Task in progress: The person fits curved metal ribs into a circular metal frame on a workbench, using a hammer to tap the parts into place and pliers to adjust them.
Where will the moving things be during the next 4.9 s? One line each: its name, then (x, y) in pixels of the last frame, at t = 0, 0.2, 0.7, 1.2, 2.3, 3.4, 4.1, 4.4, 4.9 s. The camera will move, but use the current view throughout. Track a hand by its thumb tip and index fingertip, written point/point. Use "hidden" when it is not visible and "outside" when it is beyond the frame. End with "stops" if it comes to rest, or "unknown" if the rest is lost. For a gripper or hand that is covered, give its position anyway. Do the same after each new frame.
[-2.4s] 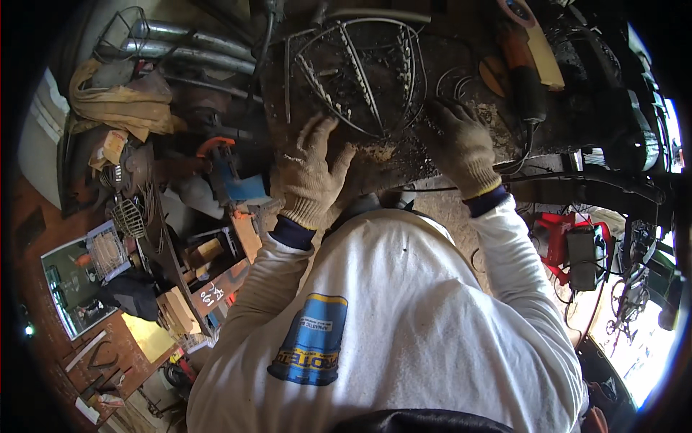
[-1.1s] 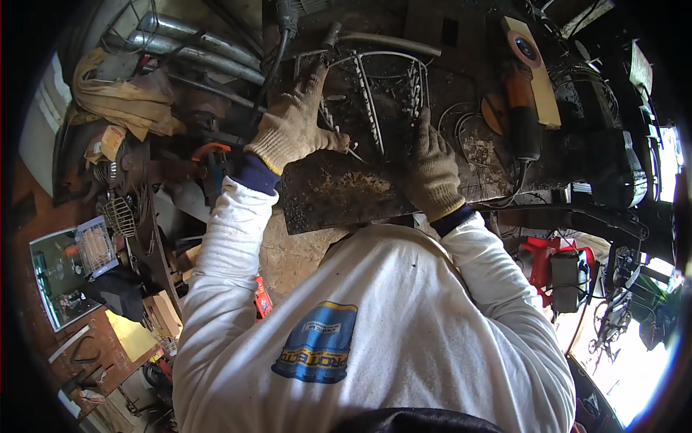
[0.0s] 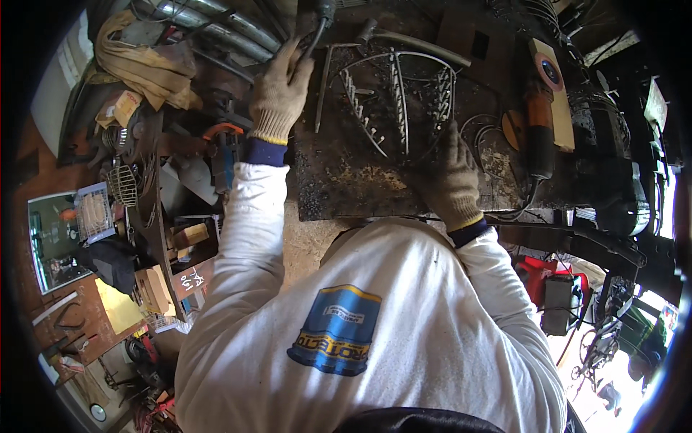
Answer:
curved metal rib: (407, 79) (407, 79) (407, 79) (407, 79) (404, 62) (400, 63) (397, 69) stops
left hand: (312, 66)/(304, 48) (306, 109)/(293, 98) (321, 111)/(311, 99) (361, 91)/(350, 59) (361, 68)/(363, 68) (346, 74)/(344, 67) (324, 98)/(321, 83) (328, 95)/(326, 87) (331, 98)/(330, 90)
right hand: (409, 172)/(454, 123) (415, 177)/(457, 131) (412, 176)/(443, 133) (413, 172)/(440, 134) (418, 173)/(440, 136) (457, 89)/(459, 69) (461, 94)/(461, 80) (459, 89)/(459, 80) (461, 89)/(466, 81)

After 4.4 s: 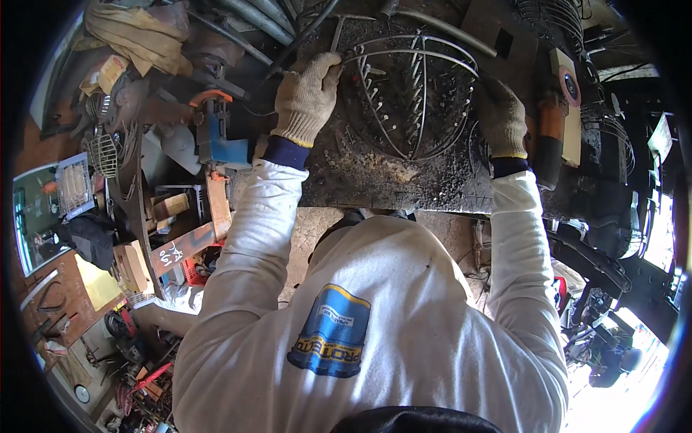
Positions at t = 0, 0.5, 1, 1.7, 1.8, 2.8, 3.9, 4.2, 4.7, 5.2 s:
curved metal rib: (416, 51) (418, 55) (420, 57) (421, 52) (423, 51) (420, 50) (423, 50) outside (425, 18) (436, 44)
left hand: (335, 69)/(334, 60) (339, 72)/(339, 64) (341, 74)/(339, 66) (343, 70)/(340, 62) (343, 70)/(340, 62) (345, 70)/(343, 61) (352, 66)/(347, 60) (336, 18)/(328, 20) (372, 21)/(371, 15) (380, 48)/(389, 43)
right hand: (477, 84)/(477, 75) (478, 85)/(484, 77) (479, 88)/(481, 76) (484, 85)/(486, 78) (484, 85)/(486, 78) (487, 121)/(510, 107) (424, 161)/(462, 135) (423, 158)/(459, 131) (426, 157)/(454, 140) (422, 160)/(457, 135)

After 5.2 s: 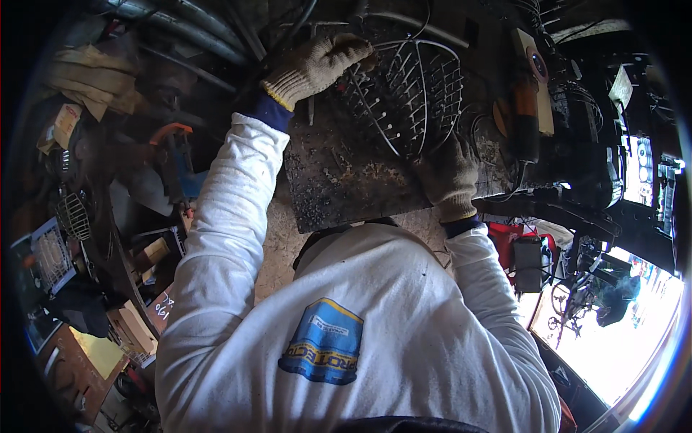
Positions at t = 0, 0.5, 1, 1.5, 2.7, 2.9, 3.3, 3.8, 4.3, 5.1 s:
left hand: (364, 54)/(370, 47) (333, 60)/(349, 42) (332, 49)/(332, 35) (366, 155)/(364, 141) (362, 134)/(355, 141) (373, 143)/(356, 146) (387, 150)/(366, 146) (382, 144)/(366, 150) (389, 147)/(369, 148) (380, 147)/(363, 156)
right hand: (413, 158)/(442, 128) (408, 160)/(438, 132) (429, 161)/(457, 124) (453, 169)/(467, 151) (434, 124)/(440, 103) (439, 123)/(445, 102) (439, 128)/(446, 106) (430, 141)/(432, 127) (432, 136)/(433, 129) (434, 144)/(440, 119)

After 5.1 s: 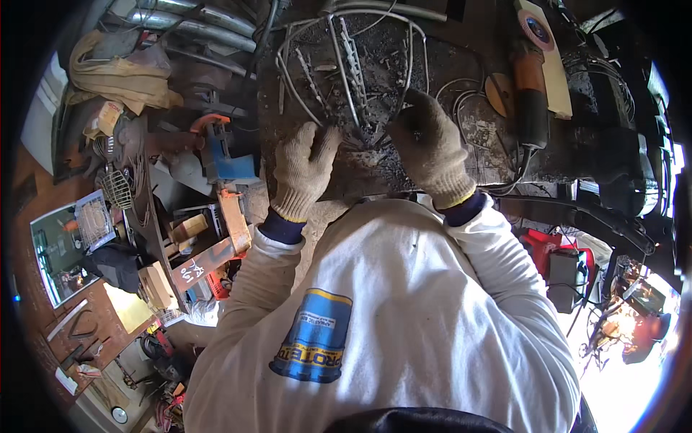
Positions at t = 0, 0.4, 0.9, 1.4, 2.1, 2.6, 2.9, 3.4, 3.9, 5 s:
left hand: (337, 130)/(322, 140) (334, 132)/(325, 137) (333, 132)/(325, 138) (342, 130)/(327, 142) (341, 139)/(329, 143) (337, 138)/(324, 148) (346, 138)/(332, 148) (355, 144)/(344, 140) (351, 142)/(341, 139) (345, 136)/(340, 137)
right hand: (395, 124)/(403, 97) (389, 126)/(402, 96) (387, 125)/(400, 105) (393, 123)/(405, 107) (391, 132)/(409, 117) (381, 145)/(388, 138) (381, 143)/(389, 138) (384, 146)/(393, 143) (382, 143)/(387, 138) (386, 136)/(386, 131)

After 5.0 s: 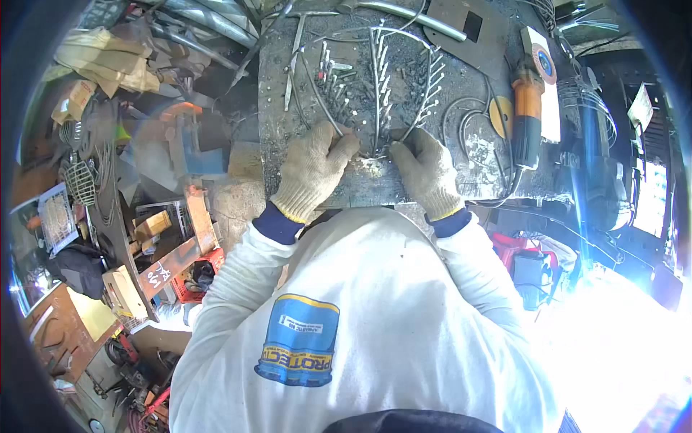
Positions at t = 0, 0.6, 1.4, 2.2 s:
shield-shaped metal wire frame: (371, 87) (368, 85) (370, 85) (384, 91)
left hand: (354, 142)/(346, 141) (350, 139)/(342, 135) (354, 139)/(344, 134) (373, 145)/(362, 141)
right hand: (395, 146)/(392, 139) (391, 145)/(394, 146) (393, 144)/(393, 138) (409, 150)/(406, 143)

